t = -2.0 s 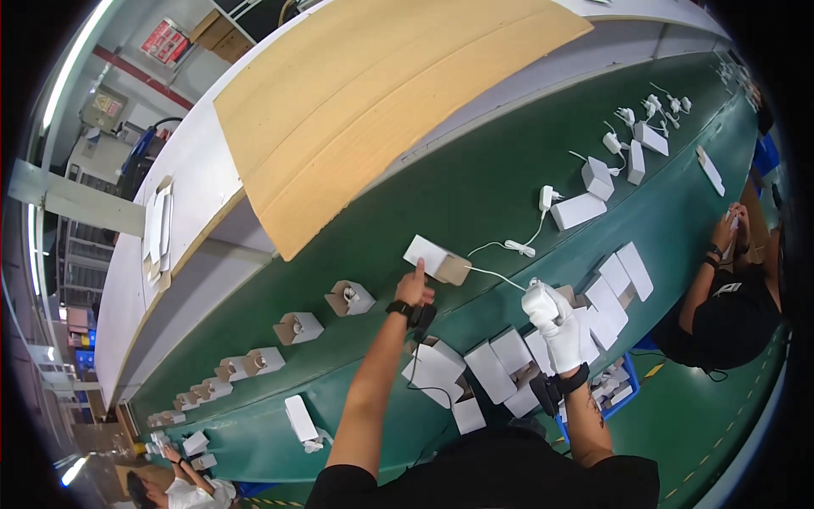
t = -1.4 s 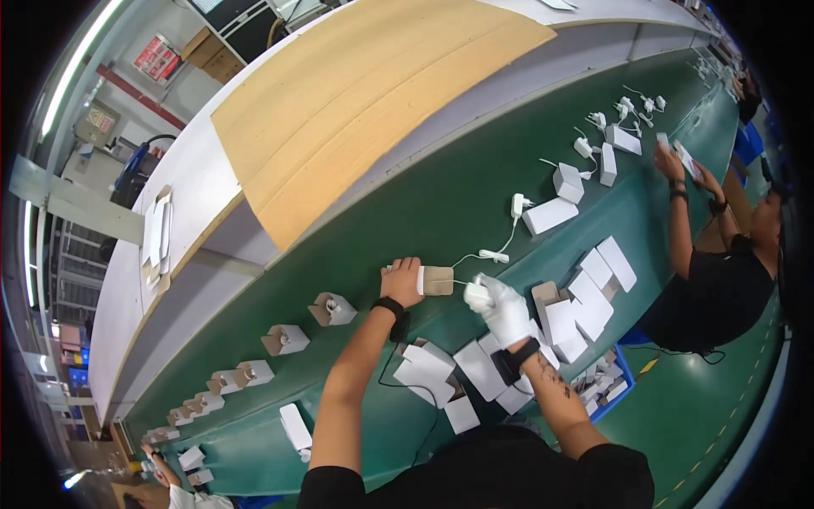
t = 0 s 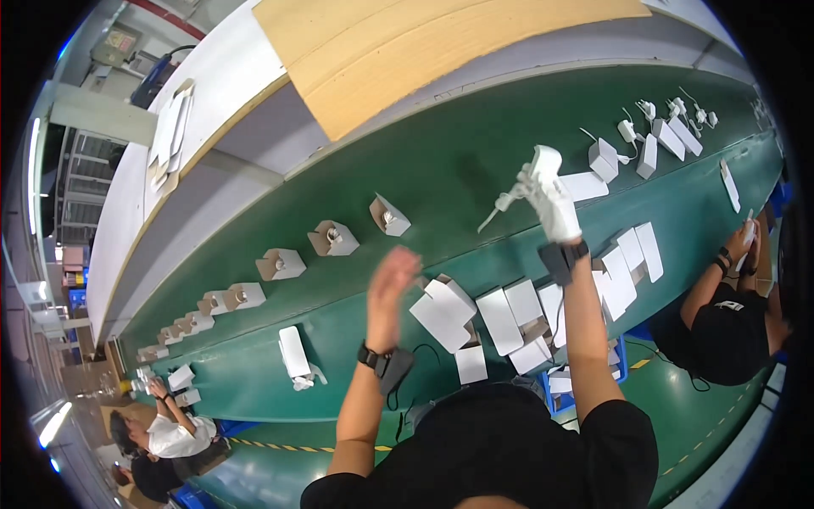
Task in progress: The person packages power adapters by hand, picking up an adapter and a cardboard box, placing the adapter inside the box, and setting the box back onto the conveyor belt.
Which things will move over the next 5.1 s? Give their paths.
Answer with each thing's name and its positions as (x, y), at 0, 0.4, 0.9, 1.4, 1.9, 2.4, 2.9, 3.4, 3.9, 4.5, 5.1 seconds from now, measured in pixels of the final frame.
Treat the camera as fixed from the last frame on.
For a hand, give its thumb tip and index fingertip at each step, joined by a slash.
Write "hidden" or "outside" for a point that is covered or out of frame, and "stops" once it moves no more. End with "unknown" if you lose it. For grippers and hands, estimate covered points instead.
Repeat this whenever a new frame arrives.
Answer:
white power adapter with cable: (544, 163) (501, 357) (472, 380) (521, 385) (482, 389) (462, 342) (424, 242) (373, 224) stops
small white cardboard box: (439, 322) (439, 322) (439, 322) (433, 322) (406, 317) (435, 307) (413, 246) (326, 251) stops
white power adapter with cable: (627, 130) (627, 130) (627, 130) (627, 130) (627, 130) (627, 130) (627, 130) (602, 141) (633, 235) (563, 263) (556, 276)
small white cardboard box: (582, 187) (582, 187) (582, 187) (582, 187) (582, 187) (582, 187) (582, 187) (582, 187) (582, 187) (582, 187) (485, 241)
left hand: (407, 272)/(398, 249) (435, 308)/(463, 294) (450, 342)/(473, 332) (428, 339)/(442, 315) (413, 354)/(409, 312) (462, 363)/(463, 316) (441, 264)/(426, 229) (416, 239)/(377, 197) (533, 233)/(561, 241) (524, 226)/(528, 210) (481, 268)/(494, 227)
right hand: (542, 181)/(537, 172) (495, 369)/(488, 346) (468, 386)/(467, 373) (518, 385)/(517, 365) (503, 386)/(478, 369) (477, 344)/(479, 335) (571, 180)/(576, 177) (600, 139)/(604, 144) (592, 255)/(595, 230) (542, 264)/(544, 244) (562, 286)/(542, 265)

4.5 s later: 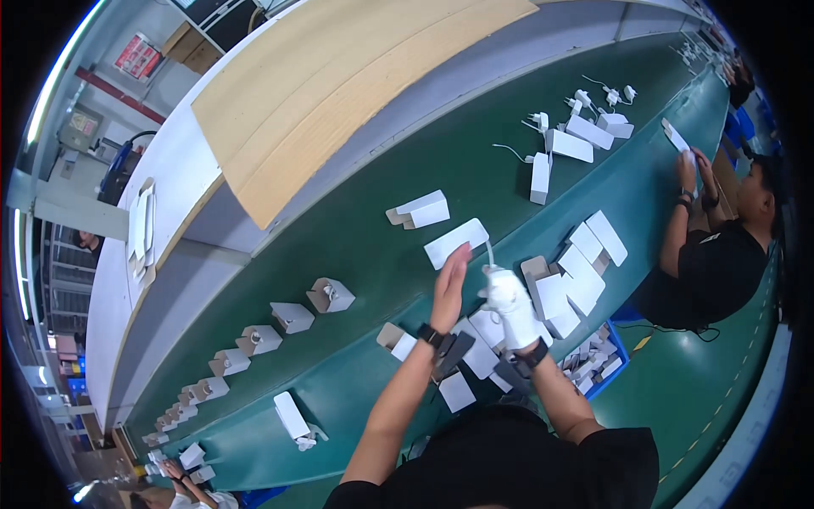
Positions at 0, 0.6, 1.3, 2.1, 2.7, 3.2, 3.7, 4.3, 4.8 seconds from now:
white power adapter with cable: (499, 288) (486, 305) (382, 287) hidden hidden hidden hidden hidden hidden
small white cardboard box: (457, 243) (433, 285) (385, 289) (352, 249) (335, 291) (339, 280) (337, 296) (374, 383) (373, 398)
white power adapter with cable: (542, 122) (542, 122) (542, 122) (479, 121) (481, 191) (419, 272) (358, 300) stops
left hand: (461, 263)/(464, 246) (434, 310)/(438, 269) (401, 302)/(383, 274) (366, 281)/(334, 261) (345, 300)/(318, 286) (347, 299)/(318, 283) (335, 322)/(331, 306) (342, 383)/(354, 349) (352, 406)/(336, 368)
right hand: (487, 292)/(487, 272) (504, 309)/(484, 293) (448, 227)/(450, 215) (483, 125)/(488, 129) (492, 178)/(491, 171) (446, 255)/(446, 238) (403, 285)/(404, 249) (399, 359)/(389, 337) (404, 367)/(392, 347)

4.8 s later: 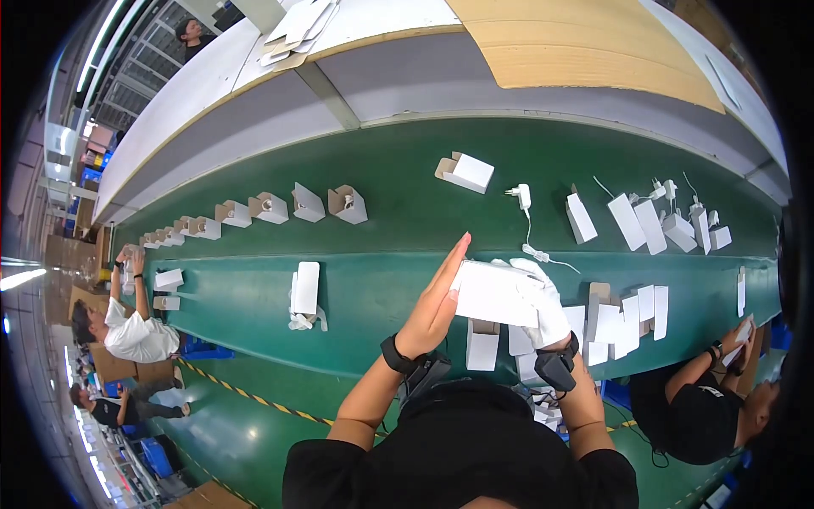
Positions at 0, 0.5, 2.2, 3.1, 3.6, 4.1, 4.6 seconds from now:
small white cardboard box: (496, 293) (491, 290) (359, 205) stops
white power adapter with cable: (523, 196) (523, 196) (482, 270) (541, 229) (536, 256) (509, 246) (527, 217)
small white cardboard box: (467, 172) (467, 172) (467, 172) (450, 146) (445, 140) (445, 140) (432, 156)
left hand: (456, 292)/(464, 242) (452, 287)/(457, 238) (441, 232)/(473, 219) (460, 171)/(440, 167) (499, 238)/(517, 232) (494, 229)/(504, 214) (421, 180)/(414, 151)
right hand: (522, 284)/(513, 260) (514, 282)/(505, 259) (476, 276)/(483, 245) (529, 236)/(533, 224) (527, 271)/(530, 253) (497, 260)/(500, 245) (522, 244)/(530, 224)

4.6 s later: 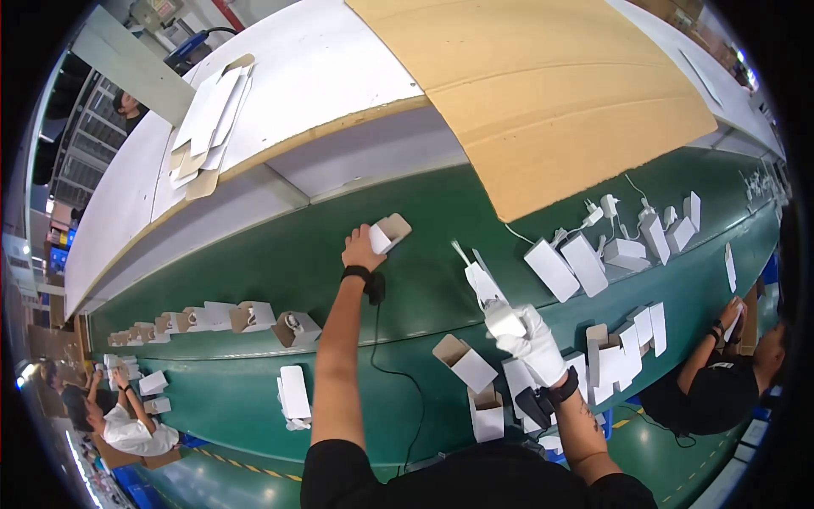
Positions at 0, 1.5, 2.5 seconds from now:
white power adapter with cable: (501, 319) (352, 305) (332, 316)
small white cardboard box: (388, 234) (350, 305) (338, 316)
small white cardboard box: (551, 270) (546, 272) (501, 284)
left hand: (382, 257)/(368, 227) (374, 302)/(337, 291) (496, 334)/(521, 331)
right hand: (499, 338)/(505, 312) (537, 288)/(550, 270) (586, 216)/(579, 195)

